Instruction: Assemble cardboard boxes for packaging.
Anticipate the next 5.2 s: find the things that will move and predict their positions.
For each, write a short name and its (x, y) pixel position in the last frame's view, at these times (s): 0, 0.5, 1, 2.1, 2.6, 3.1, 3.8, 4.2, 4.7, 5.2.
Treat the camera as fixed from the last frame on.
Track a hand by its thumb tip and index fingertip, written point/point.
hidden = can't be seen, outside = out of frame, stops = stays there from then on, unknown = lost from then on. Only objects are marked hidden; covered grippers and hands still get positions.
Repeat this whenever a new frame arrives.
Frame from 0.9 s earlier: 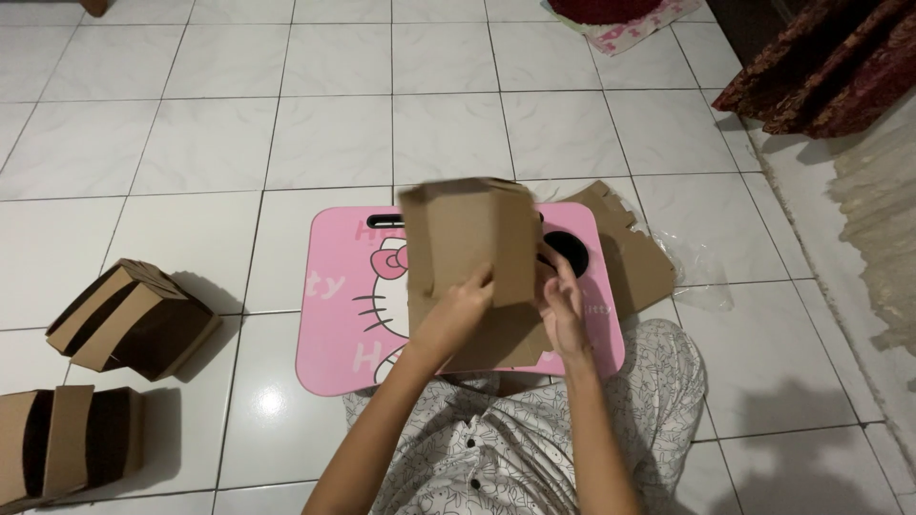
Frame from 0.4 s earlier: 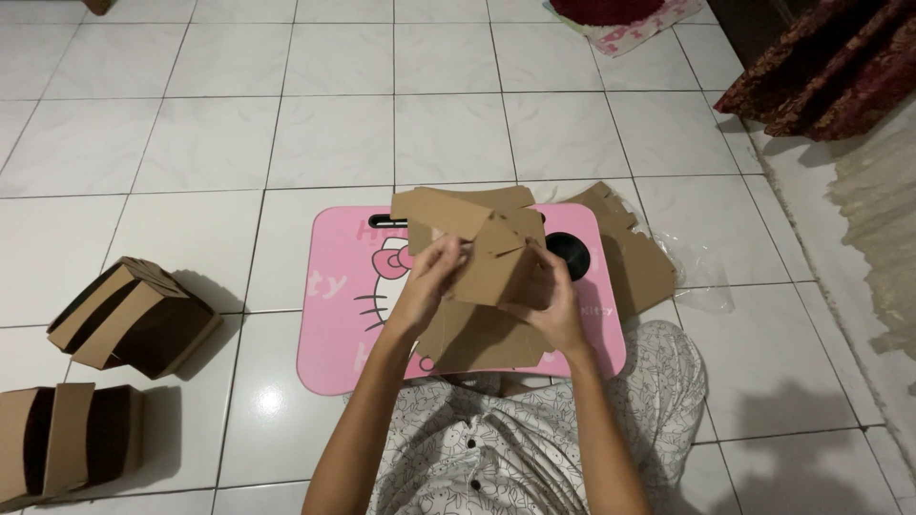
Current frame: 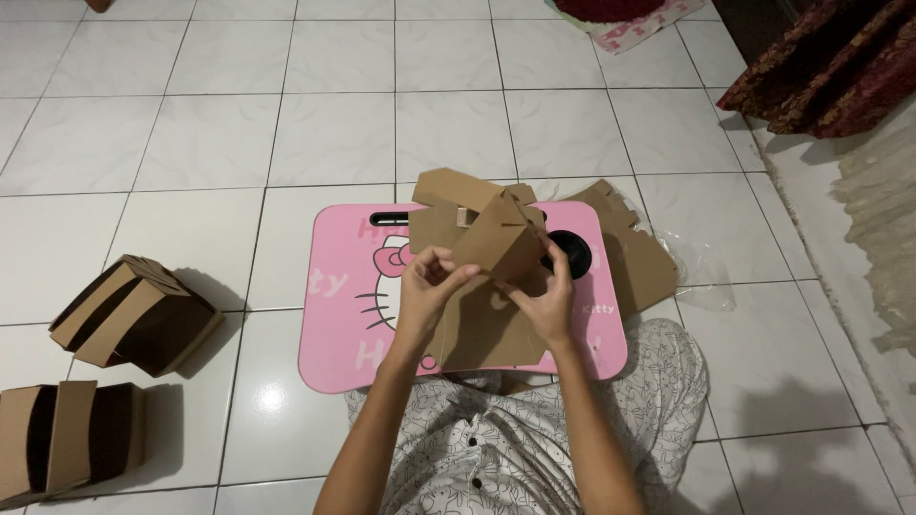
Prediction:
partly folded brown cardboard box: (491, 233) (493, 241) (472, 252) (478, 252) stops
left hand: (483, 272)/(462, 260) (455, 263)/(457, 246) (499, 276)/(465, 246) (495, 272)/(496, 275) (499, 264)/(489, 267) (503, 265)/(497, 271) (496, 262)/(485, 266) (497, 266)/(486, 265) (502, 265)/(492, 268) (510, 269)/(498, 274)
right hand: (499, 282)/(540, 235) (499, 283)/(542, 236) (545, 261)/(562, 238) (514, 264)/(527, 269) (518, 255)/(530, 261) (517, 259)/(530, 263) (523, 259)/(527, 262) (523, 261)/(531, 264) stops

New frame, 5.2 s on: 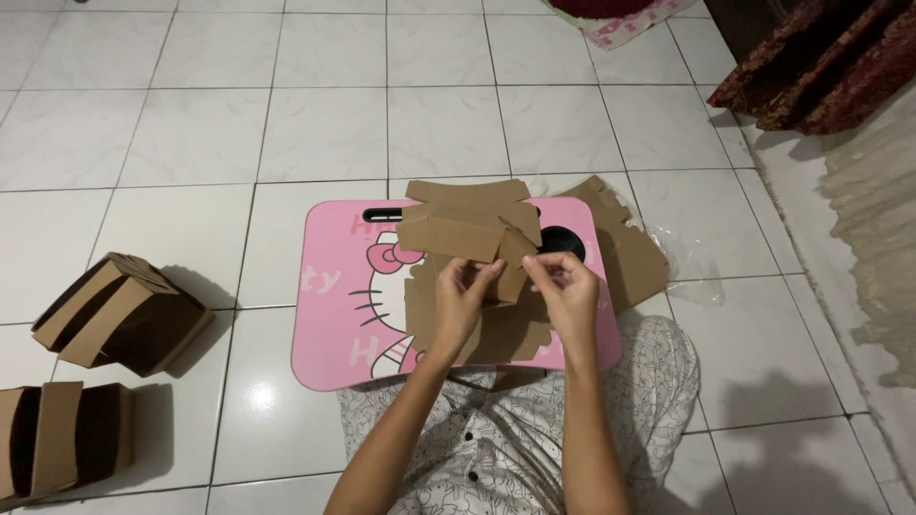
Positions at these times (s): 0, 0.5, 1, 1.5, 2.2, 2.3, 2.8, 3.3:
left hand: (506, 266)/(494, 271) (509, 266)/(499, 273) (517, 272)/(514, 284) (503, 269)/(493, 266) (506, 262)/(476, 260) (505, 255)/(474, 250) (509, 266)/(483, 256) (508, 265)/(471, 261)
right hand: (522, 262)/(530, 263) (527, 259)/(531, 263) (537, 255)/(531, 241) (535, 237)/(528, 236) (518, 293)/(521, 270) (517, 296)/(523, 282) (519, 287)/(534, 297) (513, 290)/(523, 294)

